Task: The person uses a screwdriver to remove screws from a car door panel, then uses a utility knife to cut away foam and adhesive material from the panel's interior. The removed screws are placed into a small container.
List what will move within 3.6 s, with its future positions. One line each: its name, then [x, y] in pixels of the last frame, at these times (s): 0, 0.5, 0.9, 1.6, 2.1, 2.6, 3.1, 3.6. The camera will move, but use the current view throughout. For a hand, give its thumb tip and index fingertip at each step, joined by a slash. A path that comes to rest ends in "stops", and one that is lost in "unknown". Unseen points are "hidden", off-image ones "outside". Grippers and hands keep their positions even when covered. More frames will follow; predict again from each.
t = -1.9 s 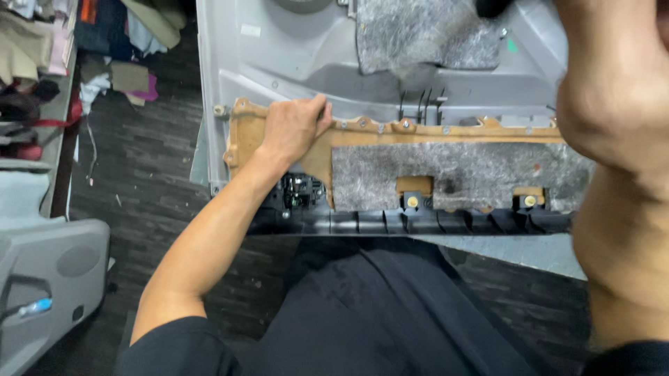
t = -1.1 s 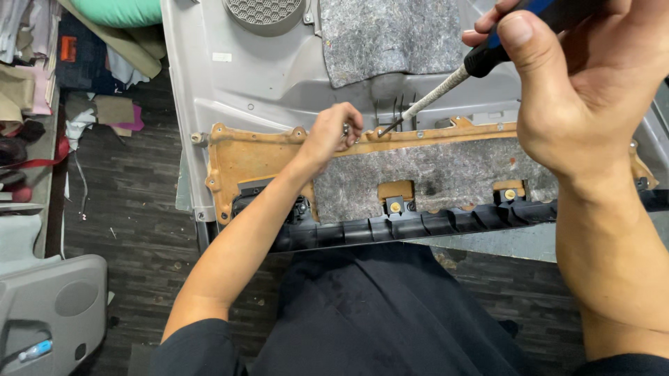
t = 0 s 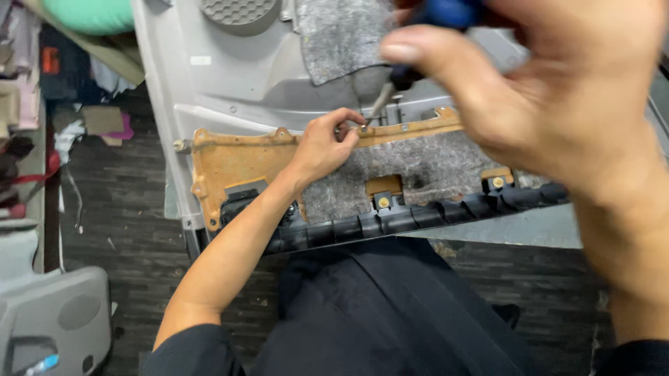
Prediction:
long screwdriver with black and blue handle: [402, 77] [405, 59] [427, 67] [393, 58] [393, 37] [408, 30] [424, 42] [480, 9]
handful of small metal screws: [340, 133] [347, 135] [352, 130] stops
left hand: [353, 133]/[360, 123] [363, 136]/[364, 121] [366, 134]/[365, 124] stops
right hand: [418, 71]/[431, 19] [406, 33]/[408, 31] [408, 49]/outside [405, 51]/[414, 25] [398, 33]/outside [418, 0]/[447, 2] [405, 9]/[435, 13] [543, 3]/[532, 13]

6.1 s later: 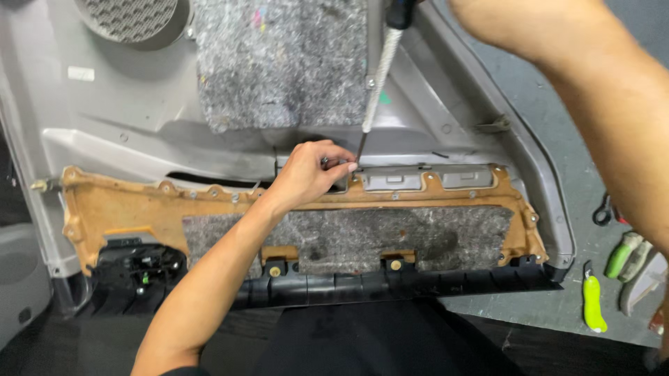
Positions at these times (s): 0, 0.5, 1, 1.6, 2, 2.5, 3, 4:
long screwdriver with black and blue handle: hidden hidden [380, 17] [354, 7] [354, 5] [350, 10] [355, 6] [352, 4]
left hand: [354, 169]/[354, 161] [355, 166]/[353, 160] [352, 166]/[350, 161] [358, 170]/[347, 167] [358, 174]/[349, 173] [361, 178]/[347, 175] [361, 178]/[351, 173] [362, 178]/[346, 178]

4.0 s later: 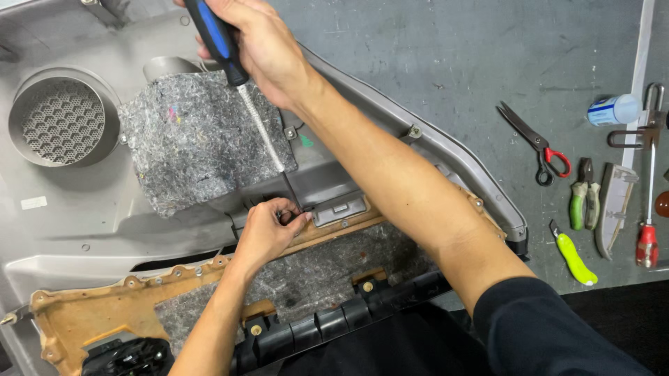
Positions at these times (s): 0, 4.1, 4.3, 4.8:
long screwdriver with black and blue handle: [239, 86] [331, 65] [329, 64] [337, 65]
handful of small metal screws: [281, 215] [346, 188] [351, 190] [355, 190]
left hand: [309, 217]/[297, 221] [368, 195]/[361, 191] [374, 197]/[367, 194] [376, 196]/[368, 194]
right hand: outside/[190, 3] [310, 7]/[295, 22] [302, 9]/[298, 8] outside

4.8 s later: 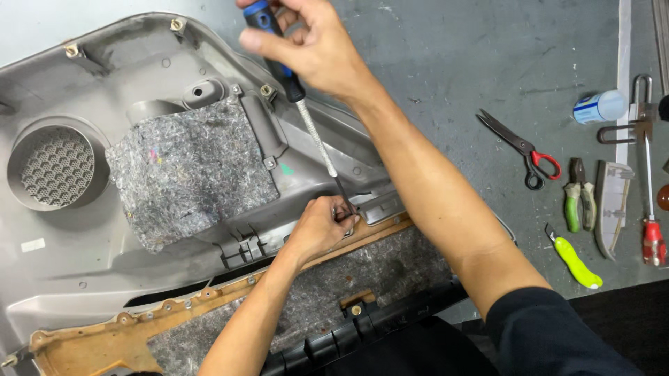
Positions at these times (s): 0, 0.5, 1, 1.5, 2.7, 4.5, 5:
long screwdriver with black and blue handle: [299, 100] [298, 93] [291, 107] [291, 111] [299, 96] hidden hidden
handful of small metal screws: [337, 213] [335, 211] [331, 210] [328, 210] [335, 215] [395, 189] [396, 189]
left hand: [358, 218]/[350, 216] [359, 217]/[347, 220] [359, 210]/[343, 219] [355, 204]/[350, 208] [362, 219]/[346, 220] [401, 191]/[411, 179] [401, 192]/[410, 181]
right hand: [254, 38]/[251, 8] [251, 18]/outside [245, 16]/[237, 30] [251, 12]/[229, 40] [282, 19]/[257, 41] unknown

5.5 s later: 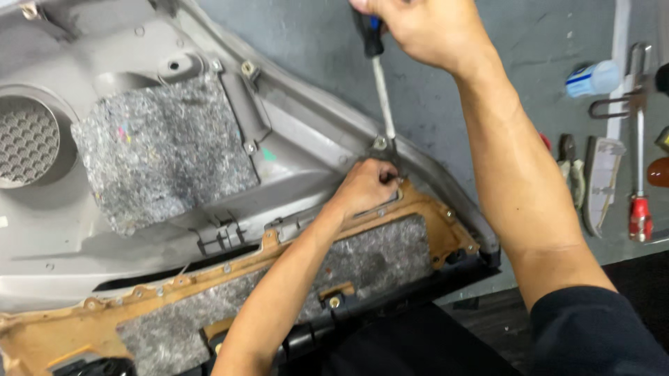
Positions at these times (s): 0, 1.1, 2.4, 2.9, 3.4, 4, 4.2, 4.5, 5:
long screwdriver with black and blue handle: hidden [405, 46] [413, 50] [415, 53] [493, 91] [626, 196] [622, 196] [624, 199] [614, 227]

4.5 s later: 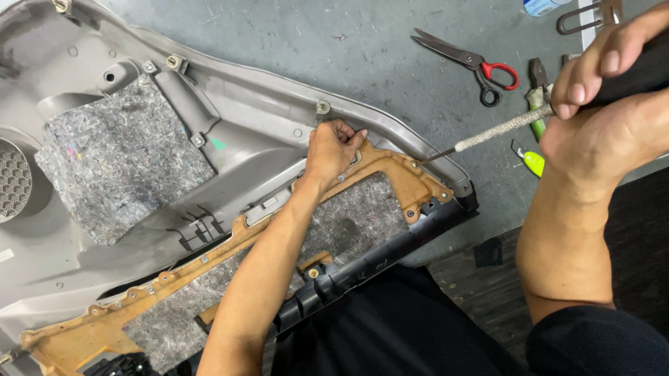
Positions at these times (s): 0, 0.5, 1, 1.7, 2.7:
long screwdriver with black and blue handle: [550, 110] [528, 142] [543, 144] [552, 157] [560, 188]
handful of small metal screws: [343, 136] [345, 138] [345, 135] [345, 131] [418, 171]
left hand: [365, 135]/[354, 141] [363, 139]/[360, 136] [367, 133]/[352, 141] [361, 129]/[353, 132] [419, 180]/[415, 162]
right hand: [628, 35]/[629, 34] [607, 95]/[657, 63] [583, 140]/[586, 99] [598, 176]/[583, 139] [611, 219]/[609, 181]

